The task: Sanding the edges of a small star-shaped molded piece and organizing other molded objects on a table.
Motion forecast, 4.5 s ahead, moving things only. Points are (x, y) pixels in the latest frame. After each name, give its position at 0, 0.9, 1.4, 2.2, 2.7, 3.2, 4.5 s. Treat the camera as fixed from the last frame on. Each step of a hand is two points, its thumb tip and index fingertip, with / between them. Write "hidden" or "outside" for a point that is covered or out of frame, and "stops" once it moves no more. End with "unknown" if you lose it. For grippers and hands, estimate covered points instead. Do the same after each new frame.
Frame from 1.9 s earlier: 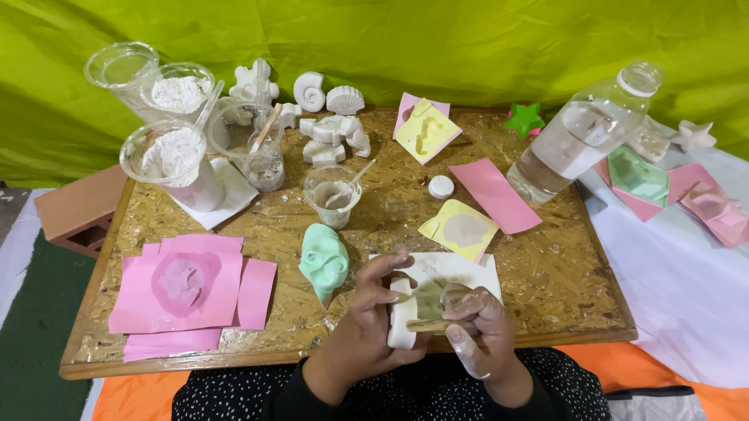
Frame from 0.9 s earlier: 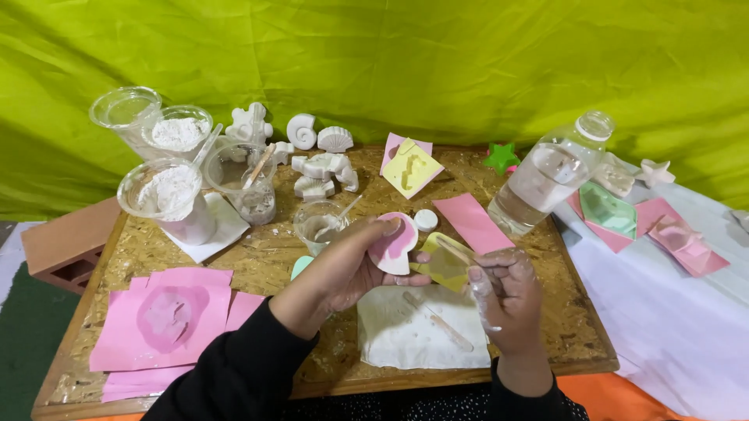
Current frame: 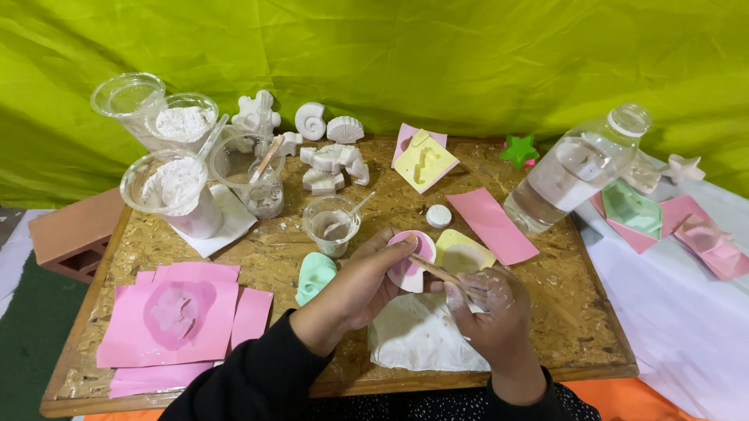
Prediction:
white spiral shell plaster cast: (411, 260) (413, 253) (419, 259) (422, 252) (425, 244) (423, 244) (450, 269)
wooden craft stick: (440, 274) (445, 271) (438, 280) (449, 274) (443, 276) (451, 273) (505, 259)
left hand: (416, 240)/(421, 243) (404, 230)/(401, 243) (409, 239)/(435, 230) (407, 231)/(430, 234) (406, 242)/(412, 212) (407, 239)/(434, 226) (418, 284)/(484, 284)
right hand: (451, 285)/(464, 279) (453, 290)/(478, 274) (453, 296)/(470, 280) (455, 294)/(470, 281) (446, 295)/(458, 284) (453, 294)/(469, 283) (461, 277)/(475, 260)

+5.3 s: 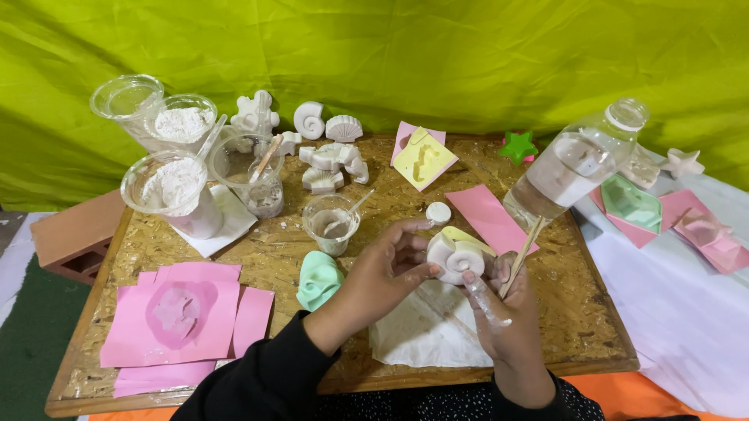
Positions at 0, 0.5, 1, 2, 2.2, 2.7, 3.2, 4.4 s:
white spiral shell plaster cast: (455, 258) (455, 264) (446, 258) (388, 151) (378, 149) (374, 151) (379, 158) (379, 158)
wooden craft stick: (522, 255) (524, 267) (540, 270) (424, 120) (405, 113) (396, 115) (401, 117) (454, 330)
left hand: (435, 272)/(431, 227) (445, 288)/(443, 221) (432, 270)/(436, 241) (451, 295)/(445, 307) (449, 288)/(447, 299) (448, 287)/(446, 296) (438, 267)/(438, 279) (434, 260)/(430, 238)
right hand: (469, 277)/(498, 280) (460, 285)/(491, 283) (488, 284)/(509, 291) (395, 153)/(416, 148) (381, 146)/(401, 129) (379, 148)/(400, 122) (389, 145)/(400, 132) (491, 274)/(494, 271)

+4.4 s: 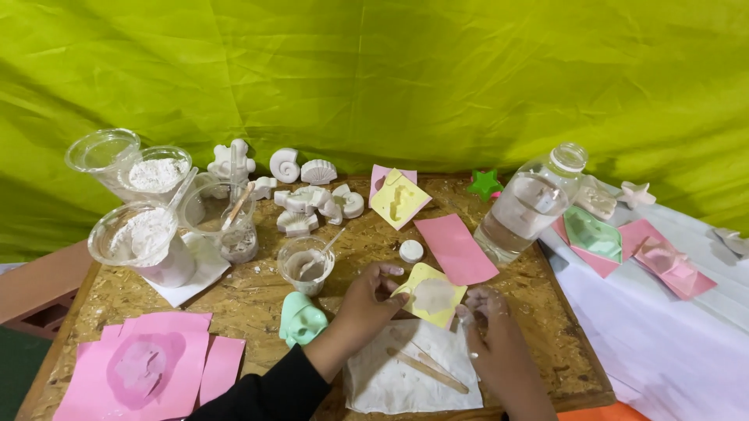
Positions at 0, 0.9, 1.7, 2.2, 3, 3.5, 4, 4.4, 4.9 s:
yellow shell mold filled with plaster: (431, 295) (425, 294) (419, 301) (423, 298) (423, 297) (405, 280) stops
pink paper strip: (456, 248) (456, 248) (456, 248) (456, 248) (456, 248) (447, 247) (465, 254) (478, 376) (472, 300)
left hand: (405, 298)/(401, 275) (390, 280)/(387, 263) (385, 282)/(404, 282) (391, 286)/(389, 288) (391, 287)/(390, 291) (375, 278)/(378, 280) (378, 278)/(383, 280) (383, 283)/(392, 284) (378, 289)/(392, 271)
right hand: (460, 310)/(463, 306) (463, 310)/(473, 295) (462, 304)/(475, 291) (468, 298)/(479, 285) (465, 293)/(468, 285) (440, 309)/(444, 273) (489, 289)/(482, 295) (544, 375)/(542, 366) (525, 323)/(528, 303)

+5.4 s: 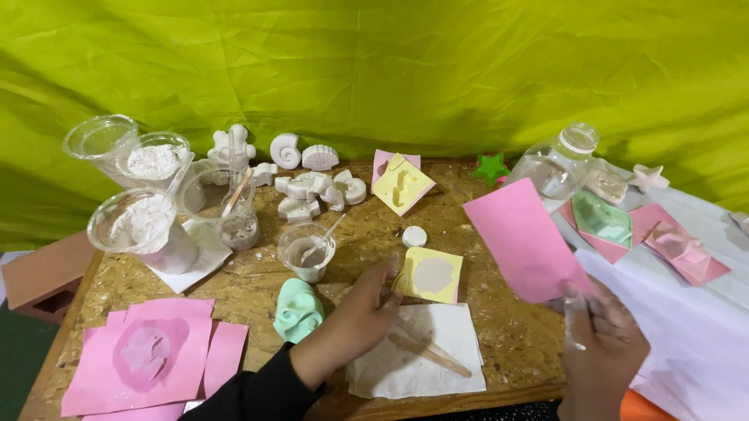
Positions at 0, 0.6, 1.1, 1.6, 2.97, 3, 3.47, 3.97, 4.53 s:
yellow shell mold filled with plaster: (431, 275) (401, 287) stops
pink paper strip: (525, 241) (482, 267) (462, 289) stops
mint green spiral shell mold: (298, 310) (301, 317) (283, 319) (343, 353) (445, 152) (444, 158) (440, 177) (430, 181) (182, 246)
left hand: (398, 300)/(394, 256) (297, 321)/(268, 307) (296, 341)/(277, 326) (340, 357)/(345, 331) (328, 325)/(322, 334) (327, 323)/(322, 333) (339, 328)/(332, 334) (315, 301)/(299, 320) (279, 310)/(262, 334)
right hand: (567, 287)/(583, 269) (519, 310)/(505, 290) (484, 335)/(478, 317) (374, 358)/(363, 324) (484, 169)/(467, 150) (481, 171)/(467, 150) (452, 206)/(458, 186) (440, 215)/(434, 196) (609, 264)/(602, 254)

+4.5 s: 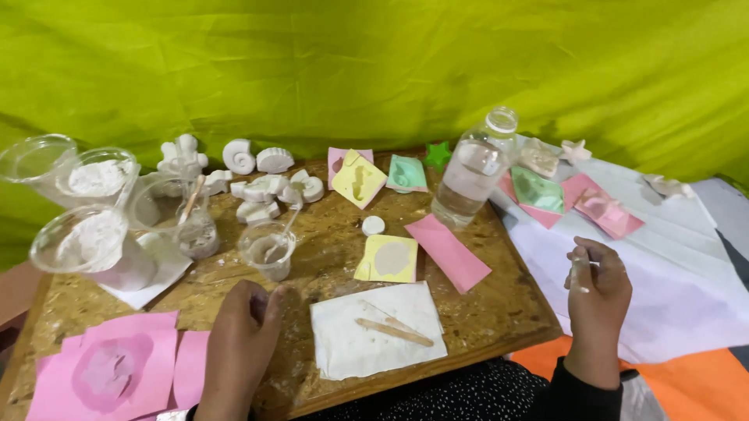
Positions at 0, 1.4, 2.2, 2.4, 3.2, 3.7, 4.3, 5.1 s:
pink star mold: (603, 208) (603, 208) (449, 230) (449, 253) hidden hidden (312, 354) (317, 347)
pink paper sheet with wet stain: (585, 191) (585, 191) (434, 215) (434, 242) (337, 305) (320, 315) (312, 302) (325, 298)
right hand: (580, 254)/(575, 245) (445, 207)/(442, 220) (475, 252)/(473, 261) (474, 278)/(481, 288) (369, 348)/(344, 328) (371, 355)/(366, 338) (393, 327)/(392, 315) (410, 315)/(410, 301)

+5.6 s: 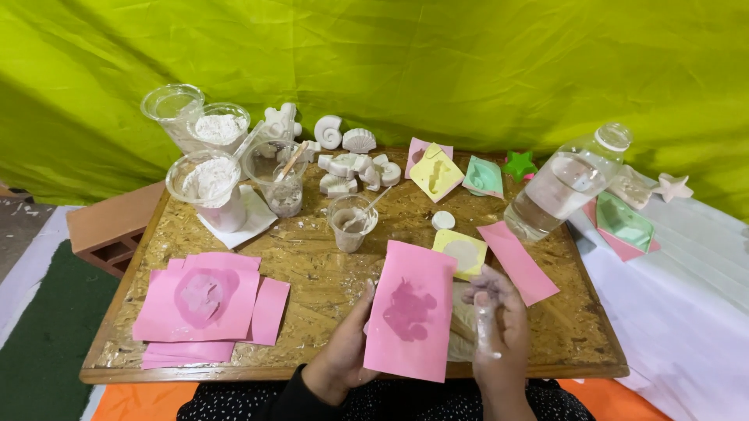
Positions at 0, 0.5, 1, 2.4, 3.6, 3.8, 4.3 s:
pink star mold: (412, 323) (414, 312) (416, 300) (401, 309) (400, 310) (412, 307) (411, 313)
pink paper sheet with wet stain: (411, 310) (409, 323) (413, 344) (193, 288) (222, 303) stops
left hand: (375, 283)/(427, 291) (382, 285)/(425, 298) (388, 290)/(389, 308) (380, 291)/(411, 287) (375, 291)/(391, 277) (390, 295)/(394, 280) (391, 300)/(386, 299)
right hand: (477, 298)/(480, 272) (437, 304)/(428, 292) (441, 368)/(438, 333) (237, 338)/(194, 316) (420, 306)/(416, 292) (431, 295)/(439, 306) (433, 298)/(441, 306)

